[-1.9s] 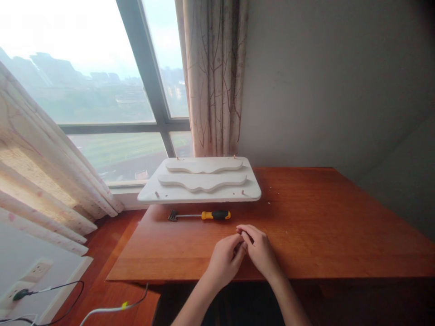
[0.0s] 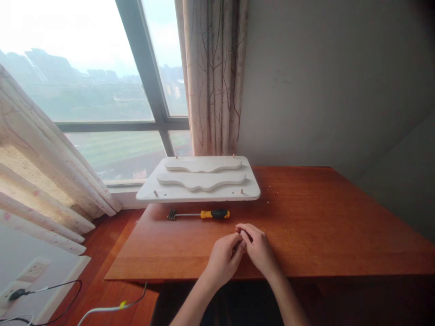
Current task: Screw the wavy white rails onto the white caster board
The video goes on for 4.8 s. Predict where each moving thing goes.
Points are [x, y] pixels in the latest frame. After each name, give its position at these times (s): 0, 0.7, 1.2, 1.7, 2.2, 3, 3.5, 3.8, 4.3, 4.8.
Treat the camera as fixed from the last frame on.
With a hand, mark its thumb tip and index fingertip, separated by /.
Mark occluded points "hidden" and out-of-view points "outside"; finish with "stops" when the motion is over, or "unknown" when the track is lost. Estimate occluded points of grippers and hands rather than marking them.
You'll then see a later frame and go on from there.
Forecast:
yellow and black screwdriver: [203, 215] [203, 215] [203, 215] [203, 215] [211, 222] [240, 246] stops
bunch of dark screws: [171, 216] [171, 216] [171, 216] [171, 217] [177, 227] [204, 249] stops
white caster board: [200, 177] [200, 177] [200, 177] [200, 177] [200, 177] [200, 177] [200, 177] [200, 177] [202, 178] [211, 184]
wavy white rail: [203, 164] [203, 164] [203, 164] [203, 164] [203, 164] [203, 164] [203, 164] [203, 164] [204, 165] [212, 170]
wavy white rail: [200, 180] [200, 180] [200, 180] [200, 180] [200, 180] [200, 180] [200, 180] [200, 180] [202, 182] [211, 189]
left hand: [243, 243]/[241, 253] [243, 244]/[241, 253] [214, 220]/[215, 229] [173, 219]/[173, 214] [181, 225]/[182, 224] [204, 249]/[207, 248] [186, 223]/[187, 215] [156, 189]/[153, 185] [158, 193]/[159, 195] [163, 201]/[164, 202]
right hand: [243, 232]/[235, 230] [243, 231]/[235, 230] [235, 220]/[228, 217] [214, 223]/[206, 212] [224, 221]/[214, 219] [256, 250]/[244, 243] [253, 221]/[247, 215] [243, 192]/[240, 191] [245, 190]/[245, 196] [256, 202]/[256, 207]

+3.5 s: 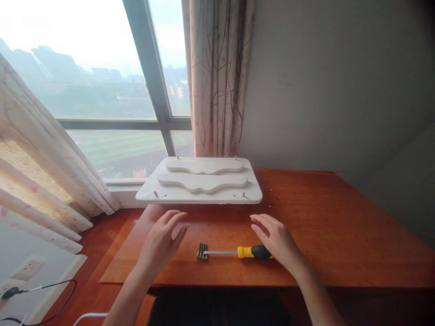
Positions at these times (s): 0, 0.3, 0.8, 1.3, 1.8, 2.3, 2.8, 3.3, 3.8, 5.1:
white caster board: [202, 178] [202, 178] [203, 180] [212, 186] [226, 194] [231, 199] stops
wavy white rail: [205, 166] [205, 166] [205, 166] [214, 172] [225, 179] [230, 184] stops
wavy white rail: [203, 182] [203, 182] [203, 183] [212, 191] [226, 200] [231, 207] stops
left hand: [186, 226]/[187, 218] [156, 190]/[153, 186] [158, 194]/[159, 196] [163, 202]/[164, 203] [176, 214]/[177, 216] [177, 224]/[179, 224] [177, 228]/[178, 228] [177, 229]/[178, 228] [175, 215]/[176, 217] [191, 182]/[192, 178]
right hand: [255, 225]/[249, 219] [245, 195]/[242, 194] [247, 193]/[247, 199] [258, 206]/[258, 211] [278, 216]/[277, 221] [286, 228]/[285, 230] [288, 230]/[286, 232] [289, 231]/[286, 233] [293, 223]/[290, 221] [267, 182]/[266, 180]

